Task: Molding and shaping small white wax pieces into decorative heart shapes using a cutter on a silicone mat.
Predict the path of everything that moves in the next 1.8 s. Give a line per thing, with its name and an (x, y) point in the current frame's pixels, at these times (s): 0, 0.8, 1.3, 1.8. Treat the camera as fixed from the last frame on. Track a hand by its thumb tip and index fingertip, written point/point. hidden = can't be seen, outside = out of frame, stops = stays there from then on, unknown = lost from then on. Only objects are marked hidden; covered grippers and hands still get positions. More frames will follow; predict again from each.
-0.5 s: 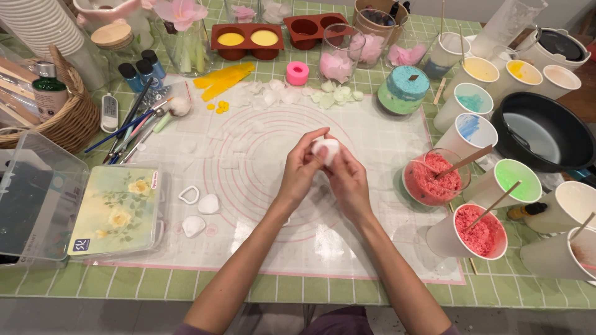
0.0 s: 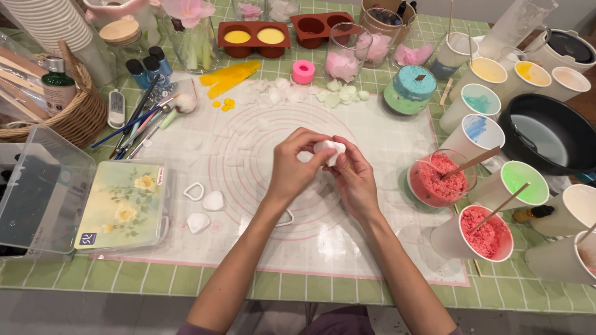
white wax piece: (331, 151) (339, 156) (335, 161) (353, 150)
left hand: (332, 153)/(331, 138) (331, 157)/(340, 142) (329, 157)/(333, 151) (262, 115)/(263, 111)
right hand: (343, 153)/(334, 138) (347, 153)/(334, 150) (345, 155)/(331, 154) (368, 149)/(353, 135)

